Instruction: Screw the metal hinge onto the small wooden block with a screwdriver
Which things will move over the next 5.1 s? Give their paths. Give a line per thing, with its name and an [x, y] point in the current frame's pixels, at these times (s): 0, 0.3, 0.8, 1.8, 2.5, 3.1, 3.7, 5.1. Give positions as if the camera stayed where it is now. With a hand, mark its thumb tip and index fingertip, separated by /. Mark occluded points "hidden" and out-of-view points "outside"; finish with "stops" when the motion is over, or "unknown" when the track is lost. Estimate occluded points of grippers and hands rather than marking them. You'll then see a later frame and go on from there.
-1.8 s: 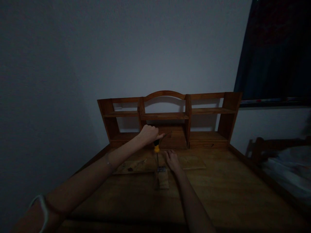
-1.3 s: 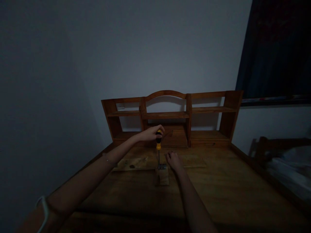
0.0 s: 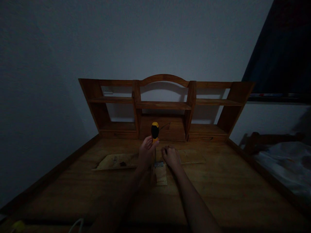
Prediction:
left hand: [158, 141]/[155, 137] [156, 142]/[157, 138] [160, 144]/[159, 140] [156, 141]/[161, 143] [157, 143]/[160, 143] [160, 144]/[159, 140] stops

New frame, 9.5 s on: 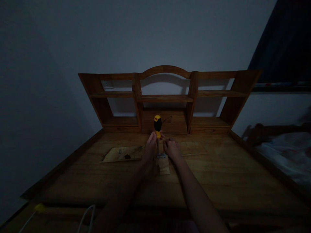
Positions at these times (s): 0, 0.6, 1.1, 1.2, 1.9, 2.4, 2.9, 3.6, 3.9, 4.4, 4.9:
left hand: [156, 133]/[161, 133] [157, 134]/[161, 133] [157, 134]/[161, 133] [158, 135]/[159, 132] [158, 134]/[161, 134] [158, 134]/[163, 134] [159, 135]/[161, 133] [154, 133]/[162, 135] [161, 137]/[157, 135] [158, 137]/[162, 135] [161, 137]/[159, 134]
right hand: [165, 142]/[166, 144] [165, 142]/[166, 144] [165, 142]/[166, 144] [165, 142]/[166, 143] [165, 142]/[166, 144] [165, 142]/[165, 143] [165, 142]/[165, 143] [165, 142]/[166, 143] [165, 143]/[166, 144] [171, 150]/[170, 141] [171, 157]/[170, 143]

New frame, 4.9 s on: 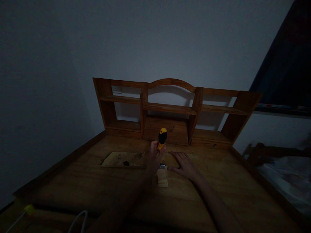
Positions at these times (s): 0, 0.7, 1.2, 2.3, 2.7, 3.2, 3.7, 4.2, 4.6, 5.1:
left hand: [163, 147]/[162, 143] [160, 145]/[164, 146] [159, 144]/[162, 145] [162, 147]/[164, 145] [164, 147]/[164, 146] [164, 147]/[163, 146] [167, 132]/[170, 127] [170, 133]/[159, 129] [166, 139]/[162, 137] [167, 139]/[166, 135]

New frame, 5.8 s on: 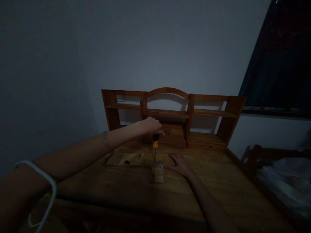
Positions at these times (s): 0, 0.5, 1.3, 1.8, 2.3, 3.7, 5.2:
left hand: [165, 136]/[157, 132] [164, 139]/[158, 133] [154, 143]/[161, 139] [156, 140]/[162, 139] [154, 141]/[161, 136] [161, 138]/[159, 134] [163, 140]/[161, 135]

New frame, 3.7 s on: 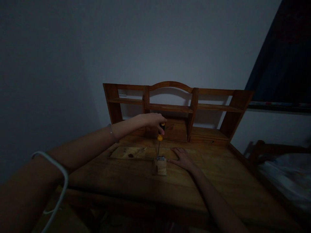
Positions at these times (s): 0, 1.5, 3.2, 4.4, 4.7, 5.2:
yellow and black screwdriver: [160, 135] [162, 136] [190, 158] [180, 159] stops
left hand: [164, 132]/[162, 128] [167, 135]/[164, 129] [189, 159]/[196, 151] unknown
right hand: [170, 160]/[171, 149] [170, 161]/[171, 150] [181, 154]/[179, 148] [176, 152]/[177, 153] stops

